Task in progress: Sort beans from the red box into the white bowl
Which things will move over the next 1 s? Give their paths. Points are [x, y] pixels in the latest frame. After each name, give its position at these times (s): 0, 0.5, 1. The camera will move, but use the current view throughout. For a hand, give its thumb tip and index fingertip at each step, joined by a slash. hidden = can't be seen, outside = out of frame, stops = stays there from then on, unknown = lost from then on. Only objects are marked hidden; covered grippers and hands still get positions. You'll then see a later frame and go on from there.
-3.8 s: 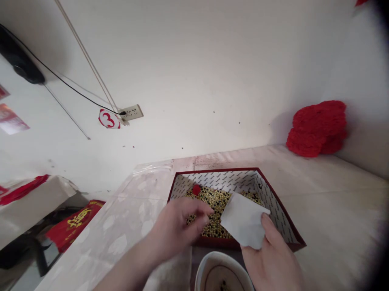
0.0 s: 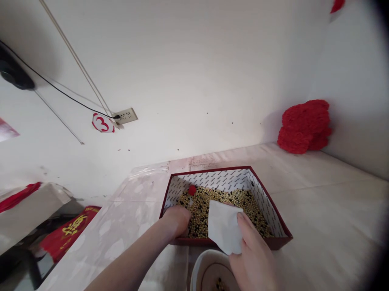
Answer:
left hand: [189, 226]/[186, 222] [221, 229]/[221, 232] [219, 229]/[221, 233]
right hand: [234, 247]/[227, 215] [228, 219]/[220, 209] [231, 211]/[219, 203]

